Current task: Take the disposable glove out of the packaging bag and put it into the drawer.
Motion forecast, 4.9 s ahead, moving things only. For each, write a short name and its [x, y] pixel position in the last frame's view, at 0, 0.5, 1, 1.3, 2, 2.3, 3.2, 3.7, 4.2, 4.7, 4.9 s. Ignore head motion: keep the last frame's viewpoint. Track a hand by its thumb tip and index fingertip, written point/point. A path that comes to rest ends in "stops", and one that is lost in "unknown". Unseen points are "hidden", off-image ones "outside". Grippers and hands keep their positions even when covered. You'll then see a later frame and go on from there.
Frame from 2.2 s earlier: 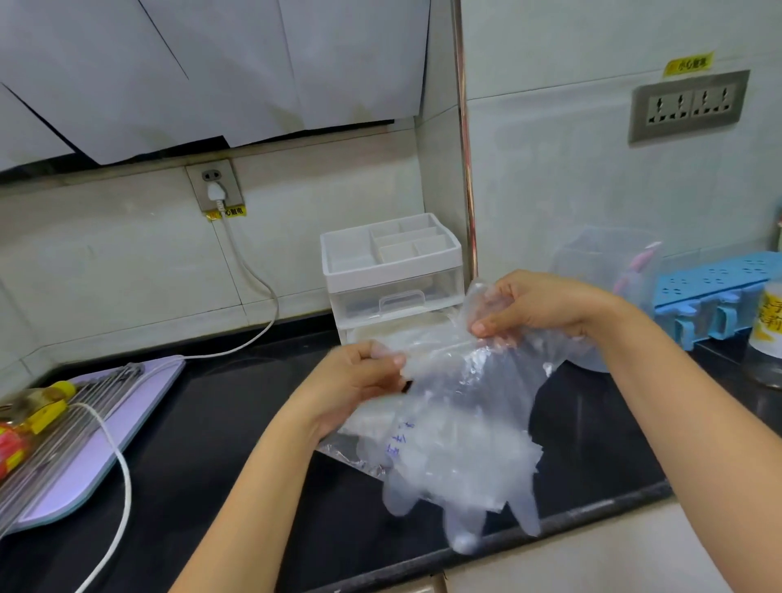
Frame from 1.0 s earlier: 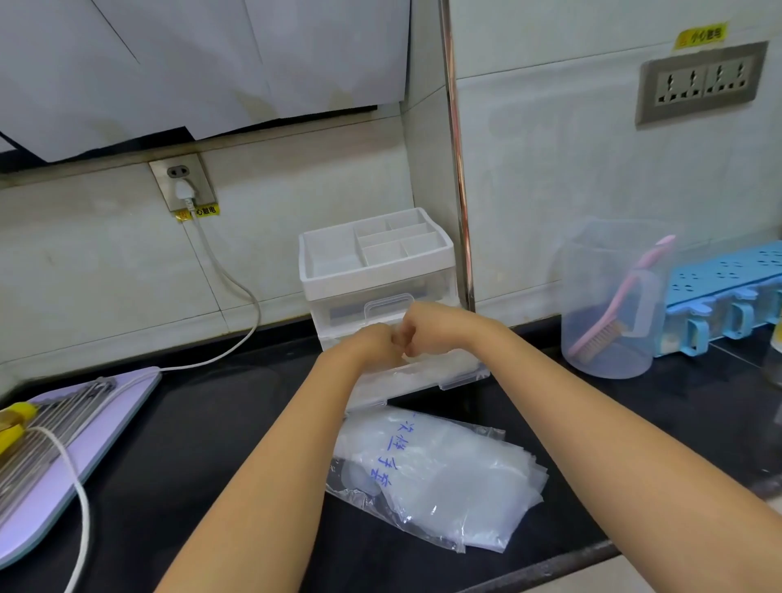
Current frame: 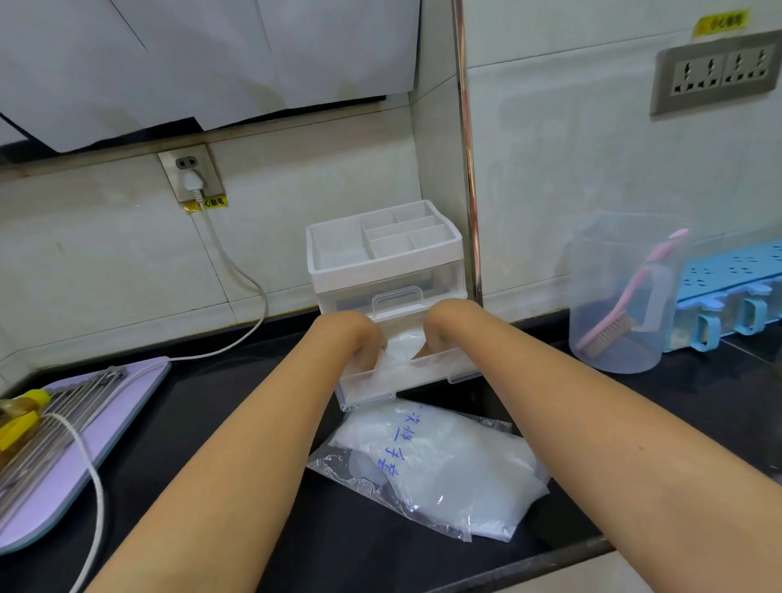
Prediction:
glove packaging bag with blue writing: [425, 468] [425, 468] [425, 468] [425, 468] [409, 470] [413, 474] [420, 469] [427, 473] [434, 492] stops
clear disposable glove: [401, 348] [426, 353] [426, 353] hidden hidden hidden hidden hidden hidden hidden hidden
clear disposable glove: hidden hidden hidden hidden [508, 475] [522, 488] [579, 480] [596, 495] [620, 519] [615, 518] [611, 511]
left hand: [361, 362]/[385, 341] [363, 364]/[382, 338] [428, 367]/[409, 389] [476, 456]/[473, 444] [516, 509]/[502, 449] [523, 514]/[500, 451] [514, 515]/[497, 455] [511, 505]/[500, 453] [600, 531]/[594, 521] [606, 541]/[598, 498] [615, 555]/[608, 518]
right hand: [441, 344]/[443, 341] [426, 327]/[443, 325] [487, 363]/[507, 385] [505, 462]/[510, 447] [520, 476]/[512, 473] [532, 464]/[528, 463] [598, 451]/[610, 421] [649, 464]/[648, 442] [606, 551]/[607, 456] [610, 533]/[608, 476] [603, 522]/[607, 468]

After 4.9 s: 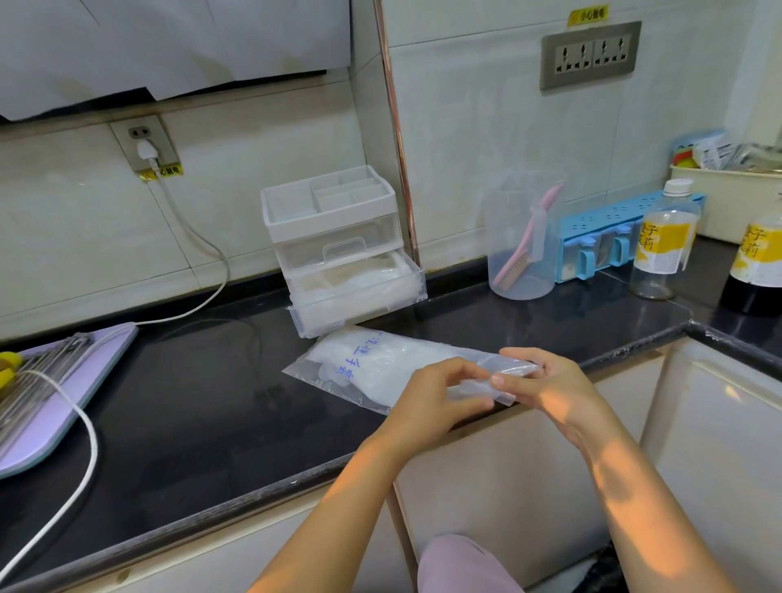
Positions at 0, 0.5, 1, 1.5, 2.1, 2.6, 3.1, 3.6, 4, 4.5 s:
clear disposable glove: [495, 375] [493, 372] [475, 355] [469, 359] [450, 253] [428, 303] [359, 264] [358, 240] [349, 265] [352, 284]
clear disposable glove: hidden hidden [477, 385] [498, 395] [494, 385] [485, 387] stops
left hand: [492, 396]/[490, 377] [486, 390]/[482, 385] [431, 344]/[444, 359] [455, 335]/[461, 348] [450, 379]/[449, 346] [368, 253]/[398, 260] [331, 249]/[324, 254] [335, 269]/[332, 266] [337, 292]/[338, 290] [342, 263]/[348, 278]
right hand: [490, 384]/[498, 354] [486, 374]/[494, 351] [497, 396]/[504, 363] [464, 299]/[476, 352] [436, 214]/[436, 228] [405, 243]/[372, 235] [388, 223]/[384, 219] [407, 235]/[393, 233] [361, 254]/[346, 266] [360, 284]/[348, 290]

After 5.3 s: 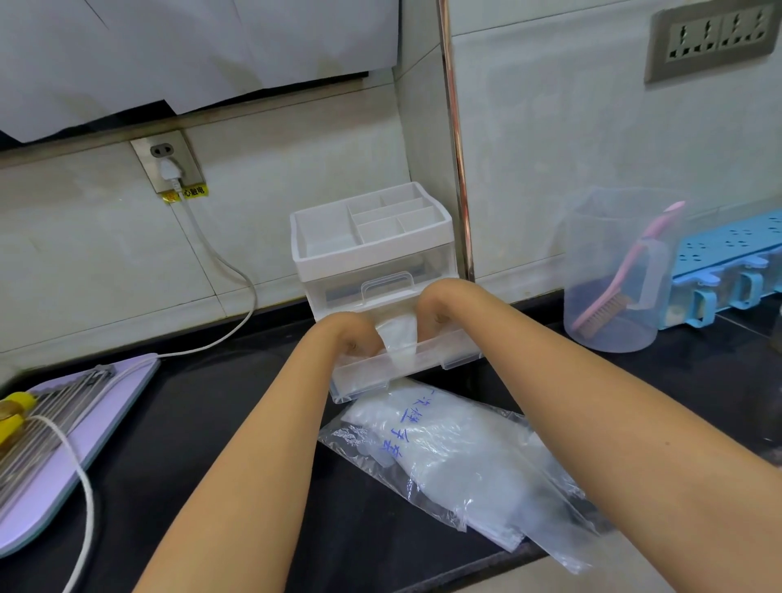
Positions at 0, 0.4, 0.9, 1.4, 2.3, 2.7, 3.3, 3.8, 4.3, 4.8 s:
clear disposable glove: [562, 507] [562, 507] [562, 507] [596, 500] [630, 526] [695, 544] [536, 449] [383, 230] [423, 311] [402, 333]
left hand: [365, 347]/[370, 339] [373, 347]/[368, 334] [492, 445]/[506, 446] [499, 484]/[515, 468] [504, 489]/[512, 471] [498, 433]/[496, 421] [496, 442]/[485, 438] [338, 205]/[330, 206] [390, 337]/[377, 332] [411, 334]/[387, 352]
right hand: [414, 339]/[424, 319] [423, 306]/[435, 314] [512, 488]/[500, 439] [566, 534]/[547, 525] [682, 528]/[670, 544] [663, 508]/[652, 513] [516, 344]/[502, 343] [442, 192]/[431, 192] [480, 284]/[461, 299] [416, 330]/[412, 334]

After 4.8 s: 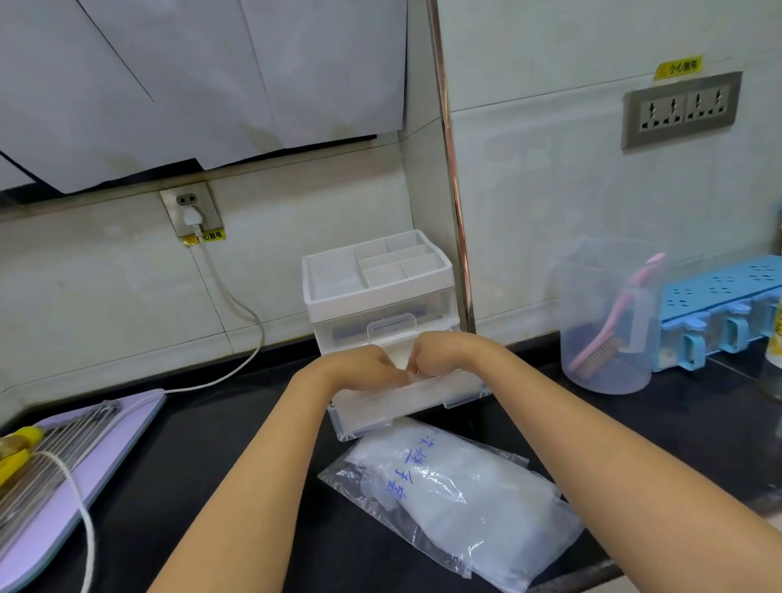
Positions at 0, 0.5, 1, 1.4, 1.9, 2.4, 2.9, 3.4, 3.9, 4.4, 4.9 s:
glove packaging bag with blue writing: [446, 495] [446, 495] [446, 495] [446, 495] [446, 495] [433, 494] [441, 497] [441, 492] [444, 496] [460, 502] [460, 502]
clear disposable glove: [406, 373] [412, 377] [404, 374] [425, 375] hidden hidden hidden hidden hidden hidden hidden
clear disposable glove: hidden hidden hidden hidden hidden hidden [526, 554] [538, 569] [571, 503] [541, 525] [402, 478]
left hand: [414, 374]/[391, 391] [404, 386]/[396, 382] [390, 389]/[385, 377] [410, 372]/[385, 353] [467, 482]/[472, 480] [488, 537]/[478, 484] [476, 543]/[499, 530] [517, 574]/[503, 524] [511, 562]/[506, 514] [463, 422]/[468, 414] [402, 358]/[395, 381]
right hand: [419, 369]/[415, 373] [431, 375]/[400, 374] [422, 381]/[420, 353] [428, 356]/[423, 354] [483, 520]/[469, 492] outside/[512, 516] [555, 572]/[540, 567] [567, 507]/[559, 509] [561, 349]/[555, 363] [451, 376]/[461, 384] [409, 377]/[407, 355]

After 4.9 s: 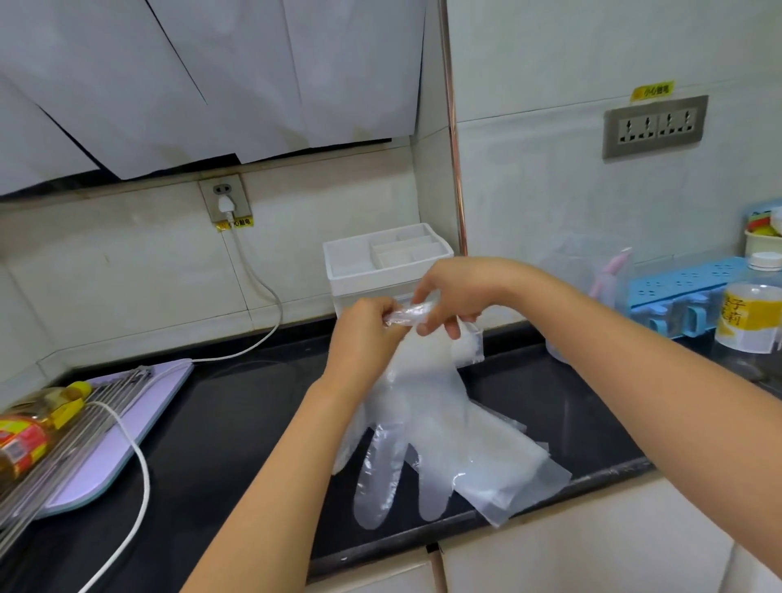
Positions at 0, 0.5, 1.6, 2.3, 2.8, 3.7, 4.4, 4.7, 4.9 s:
glove packaging bag with blue writing: [458, 446] [458, 446] [458, 446] [458, 446] [458, 446] [458, 446] [445, 437] [445, 433] [449, 432]
clear disposable glove: [409, 403] [359, 260] [410, 331] [417, 341] [413, 339] [412, 335] hidden hidden hidden
clear disposable glove: hidden hidden hidden hidden hidden hidden [500, 477] [504, 470] [513, 465]
left hand: [411, 316]/[406, 332] [333, 270]/[322, 276] [389, 333]/[396, 337] [406, 327]/[417, 333] [396, 345]/[392, 346] [443, 372]/[453, 364] [456, 470]/[485, 465] [452, 471]/[491, 469] [474, 464]/[492, 457]
right hand: [417, 331]/[415, 317] [390, 232]/[386, 253] [421, 306]/[412, 313] [419, 348]/[410, 337] [434, 330]/[434, 338] [490, 385]/[494, 395] [521, 506]/[510, 500] [524, 499]/[514, 496] [532, 446]/[521, 442]

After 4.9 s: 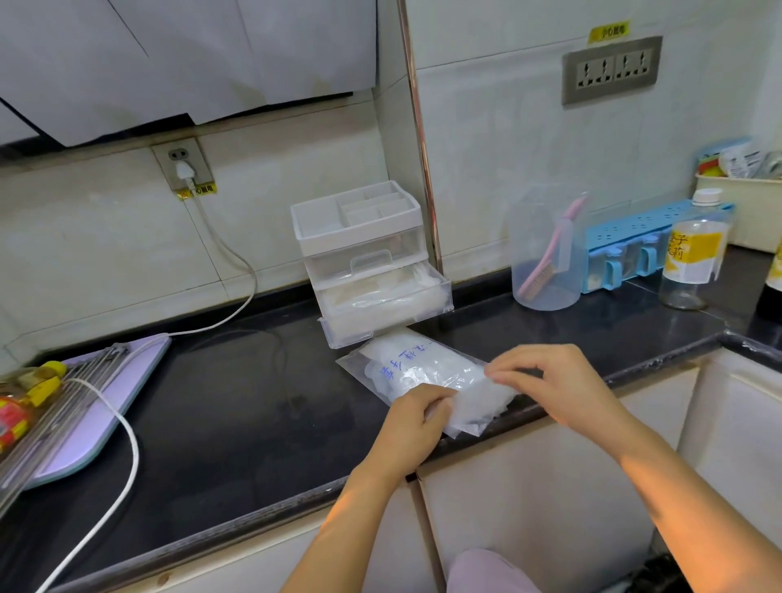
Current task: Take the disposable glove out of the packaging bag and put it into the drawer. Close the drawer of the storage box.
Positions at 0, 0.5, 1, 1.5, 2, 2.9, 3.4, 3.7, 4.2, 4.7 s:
clear plastic drawer: [385, 303] [385, 303] [385, 303] [385, 303] [385, 303] [385, 303] [385, 303] [385, 303] [383, 294] [384, 287]
clear disposable glove: [477, 394] [481, 313] [462, 331] [376, 285] [379, 246] [382, 305] [382, 301] [383, 293] hidden hidden
left hand: [444, 399]/[461, 393] [443, 395]/[452, 391] [445, 333]/[441, 329] [338, 252]/[338, 259] [365, 274]/[363, 276] [369, 308]/[378, 313] [361, 308]/[367, 298] [362, 288]/[362, 275] [367, 321]/[341, 289] [368, 301]/[356, 262]
right hand: [493, 376]/[483, 374] [492, 208]/[481, 214] [419, 236]/[415, 242] [411, 228]/[407, 227] [431, 235]/[422, 235] [396, 305]/[370, 299] [391, 309]/[392, 289] [388, 277]/[394, 274] [410, 306]/[433, 260] [407, 292]/[424, 259]

